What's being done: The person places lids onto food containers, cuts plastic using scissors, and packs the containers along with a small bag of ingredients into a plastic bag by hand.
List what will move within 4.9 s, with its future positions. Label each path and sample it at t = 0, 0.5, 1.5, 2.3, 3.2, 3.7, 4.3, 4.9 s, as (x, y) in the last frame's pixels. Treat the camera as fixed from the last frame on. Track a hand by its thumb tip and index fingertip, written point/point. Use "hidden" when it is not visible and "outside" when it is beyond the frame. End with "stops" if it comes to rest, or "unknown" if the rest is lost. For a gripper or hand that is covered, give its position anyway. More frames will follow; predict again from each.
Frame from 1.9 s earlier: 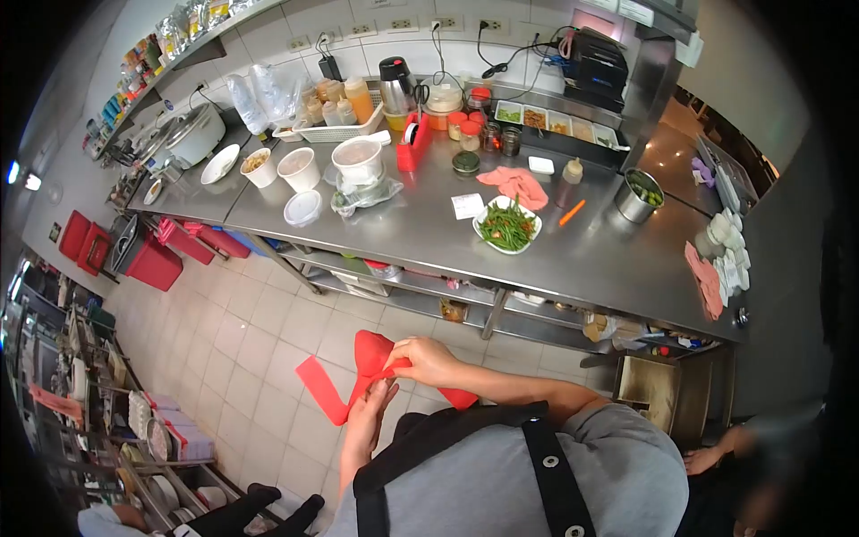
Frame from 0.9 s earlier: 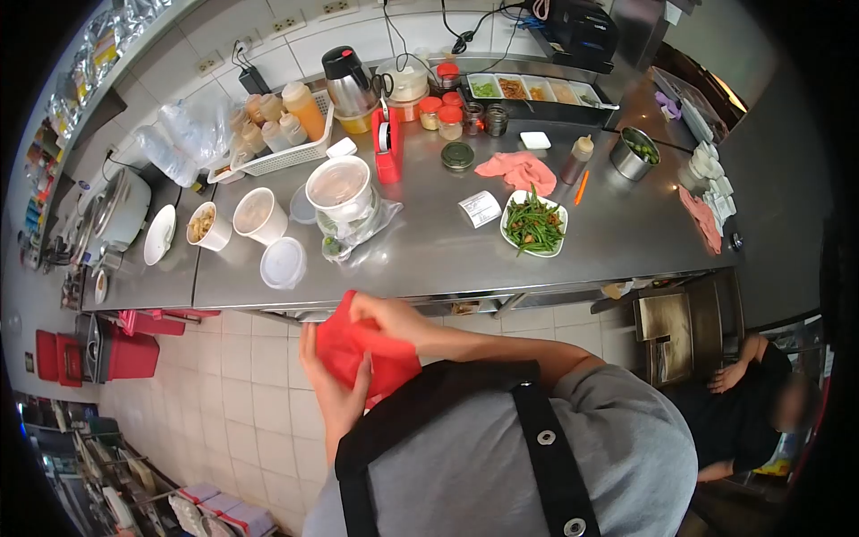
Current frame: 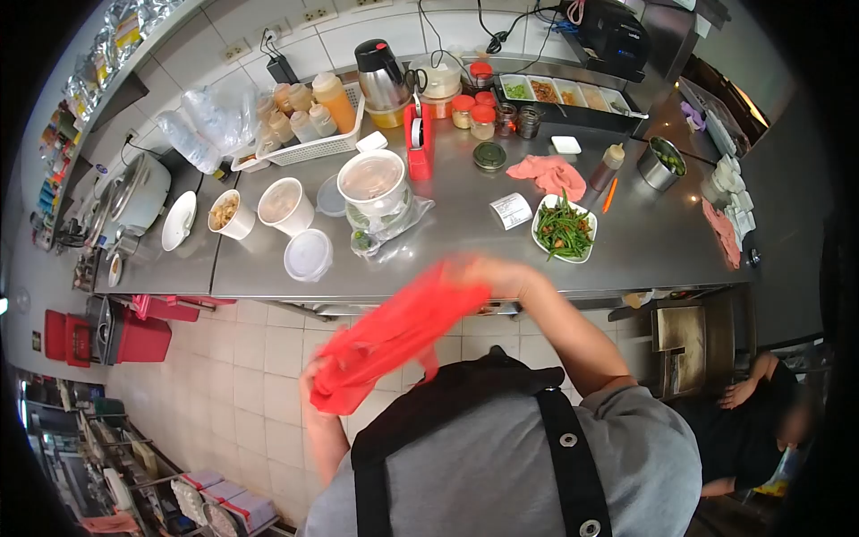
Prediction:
red plastic carrier bag: (396, 333) (414, 275) (387, 292) (360, 261) (385, 249) (363, 252) (382, 242) (370, 243)
white lidded paper food tub: (373, 184) (373, 183) (447, 179) stops
food container wrapped in clear plastic: (387, 219) (387, 219) (374, 199) (322, 117) (369, 233) (362, 234) (370, 222) (362, 206)
small clear bag of limes and herbs: (362, 242) (362, 242) (362, 242) (352, 167) (390, 269) (381, 257) (390, 245) (405, 246)
left hand: (335, 357)/(339, 333) (369, 320)/(371, 308) (358, 346)/(344, 324) (339, 318)/(313, 288) (390, 289)/(360, 259) (328, 292)/(312, 267) (382, 305)/(359, 277) (347, 297)/(322, 268)
right hand: (445, 281)/(435, 285) (393, 160)/(404, 172) (365, 205)/(378, 185) (340, 103)/(324, 96) (374, 227)/(367, 230) (386, 245)/(373, 246) (373, 223)/(367, 224) (380, 217)/(385, 224)

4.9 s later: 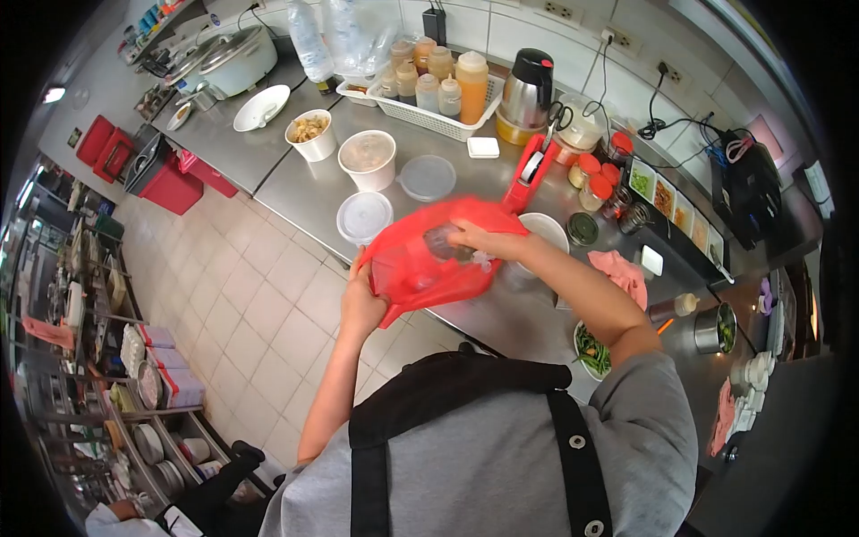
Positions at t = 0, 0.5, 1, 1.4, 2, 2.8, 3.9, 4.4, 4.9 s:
red plastic carrier bag: (432, 258) (437, 262) (436, 268) (453, 250) (414, 256) (426, 253) (447, 240) (442, 253) (438, 243)
white lidded paper food tub: (544, 235) (536, 245) (579, 215) (408, 282) (395, 273) (391, 270) hidden (446, 282) (446, 282)
food container wrapped in clear plastic: (451, 242) (461, 245) (461, 245) (461, 245) (445, 251) (433, 256) (461, 233) (471, 242) (468, 249)
left hand: (381, 295)/(373, 253) (373, 291)/(374, 261) (365, 301)/(367, 275) (356, 286)/(358, 271) (356, 284)/(358, 258) (436, 293)/(409, 236) (391, 228)/(396, 203) (363, 250)/(373, 235) (358, 210)/(367, 193)
right hand: (456, 242)/(457, 249) (564, 254)/(567, 258) (614, 236)/(613, 218) (450, 268)/(442, 256) (415, 271)/(421, 246) (456, 254)/(460, 244) (392, 275)/(391, 261) (437, 264)/(425, 233) (456, 262)/(441, 224)

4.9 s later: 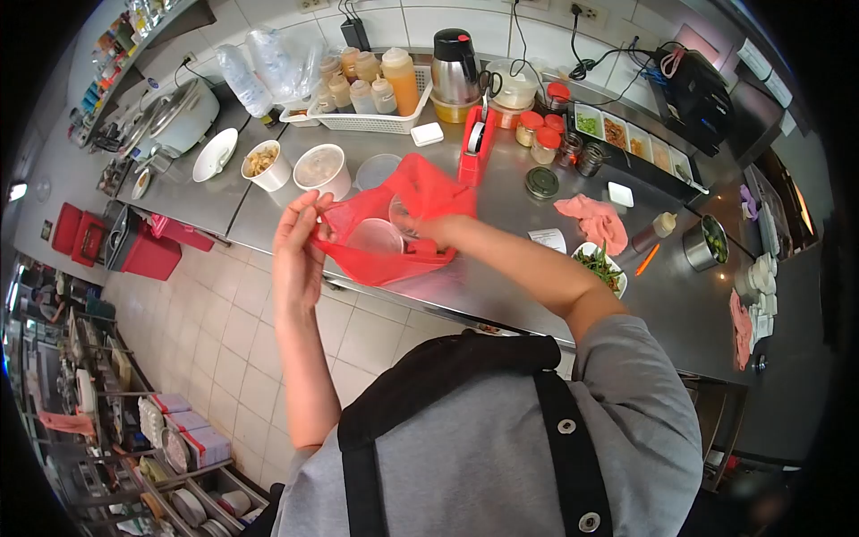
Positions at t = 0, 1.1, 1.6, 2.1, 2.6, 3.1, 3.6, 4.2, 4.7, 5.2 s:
red plastic carrier bag: (396, 226) (428, 214) (415, 221) (420, 233) (481, 294) (648, 429) (790, 368) (775, 236) (740, 191) (744, 193)
white lidded paper food tub: (374, 242) (374, 242) (374, 242) (404, 310) (432, 372) hidden hidden hidden hidden hidden
white paper order slip: (548, 240) (539, 213) (420, 222) (420, 222) (515, 277) hidden hidden hidden hidden hidden
left hand: (309, 209)/(315, 192) (354, 215)/(359, 189) (346, 231)/(349, 199) (420, 196)/(405, 154) (371, 271)/(400, 261) (559, 406)/(578, 396) (694, 354)/(698, 342) (695, 326)/(689, 314) (674, 322)/(664, 307) (528, 316)/(521, 300)
right hand: (422, 243)/(400, 211) (545, 209)/(546, 199) (454, 174)/(464, 131) (407, 195)/(406, 209) (611, 194)/(558, 199) (756, 472)/(745, 453) unknown

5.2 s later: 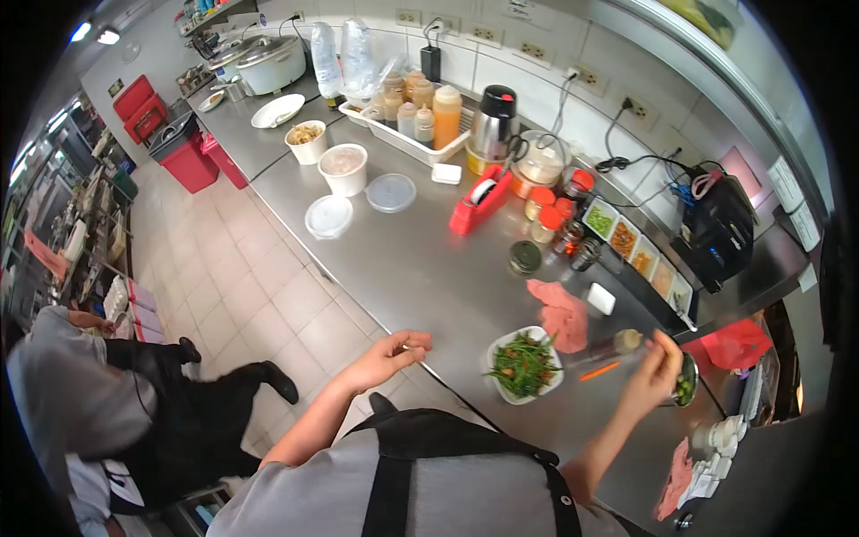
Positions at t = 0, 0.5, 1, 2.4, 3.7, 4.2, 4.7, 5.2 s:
red plastic carrier bag: (735, 345) (735, 345) (735, 345) (735, 345) (754, 459) (443, 319) (390, 259) (393, 263)
white paper order slip: hidden hidden hidden hidden hidden (466, 333) (387, 250) (387, 250)
left hand: (423, 353)/(429, 339) (280, 293)/(290, 289) (288, 228)/(300, 227) (652, 468)/(662, 461) (598, 500)/(624, 467) (388, 370)/(340, 308) (352, 248)/(331, 216) (387, 281)/(409, 264)
right hand: (661, 344)/(660, 334) (365, 235)/(364, 232) (332, 238)/(335, 218) (750, 405)/(749, 401) unknown

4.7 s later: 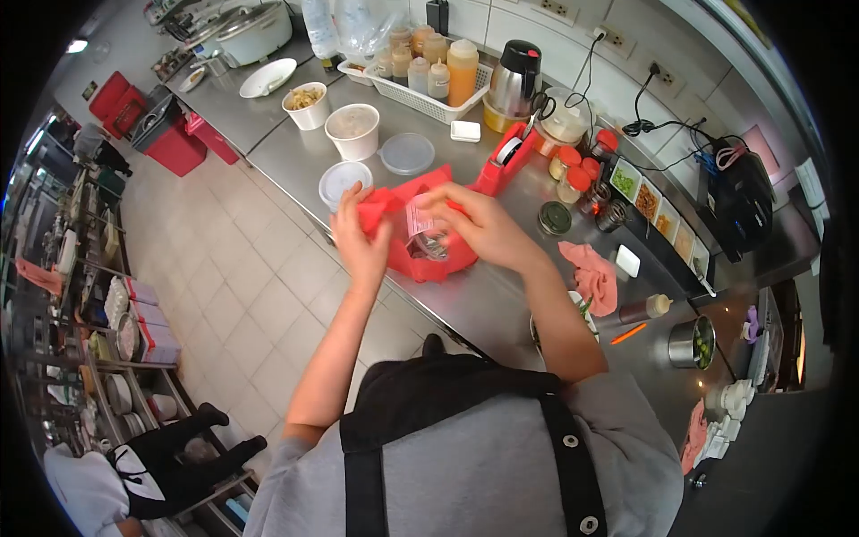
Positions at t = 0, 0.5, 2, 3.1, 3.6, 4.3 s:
red plastic carrier bag: (423, 228) (430, 232) (423, 248) stops
black-handled scissors: (540, 110) (540, 110) (446, 248) (450, 262) (472, 274) (439, 259)
left hand: (387, 221)/(360, 187) (443, 262)/(470, 242) (418, 270)/(415, 248) (451, 329)/(460, 306) (425, 276)/(425, 259) (421, 288)/(426, 272)
right hand: (445, 215)/(430, 212) (548, 173)/(544, 171) (445, 265)/(450, 249) (473, 279)/(468, 255) (494, 283)/(481, 265) (474, 255)/(474, 257)

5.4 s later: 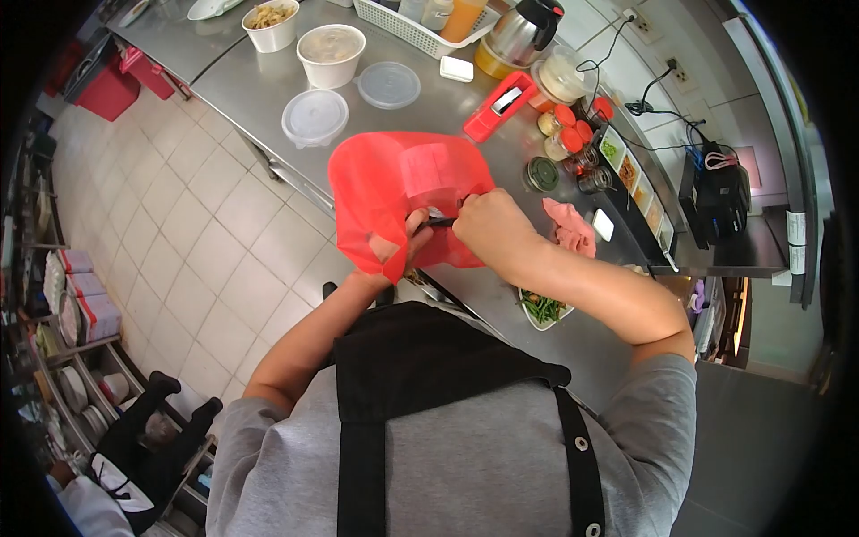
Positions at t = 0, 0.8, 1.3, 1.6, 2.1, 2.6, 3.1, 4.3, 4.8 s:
red plastic carrier bag: (407, 199) (402, 193) (394, 195) (392, 194) (389, 195) (388, 195) (379, 204) (379, 205) (408, 194)
small clear bag of limes and herbs: (428, 219) (418, 210) (414, 208) (410, 209) (397, 213) (402, 215) (398, 223) (394, 221) (312, 269)
black-handled scissors: (444, 222) (448, 223) (425, 223) (422, 226) (433, 207) (417, 193) hidden hidden (557, 175)
left hand: (416, 241)/(423, 234) (421, 215)/(412, 197) (415, 214)/(408, 196) (411, 219)/(407, 207) (395, 207)/(390, 194) (412, 218)/(396, 196) (409, 230)/(391, 193) (403, 230)/(396, 199) (333, 298)/(320, 250)
right hand: (484, 237)/(485, 237) (493, 243)/(491, 242) (470, 237)/(468, 237) (468, 235)/(465, 232) (485, 210)/(483, 212) (459, 193)/(459, 194) (427, 185)/(430, 186) (427, 192)/(431, 193) (572, 192)/(563, 164)

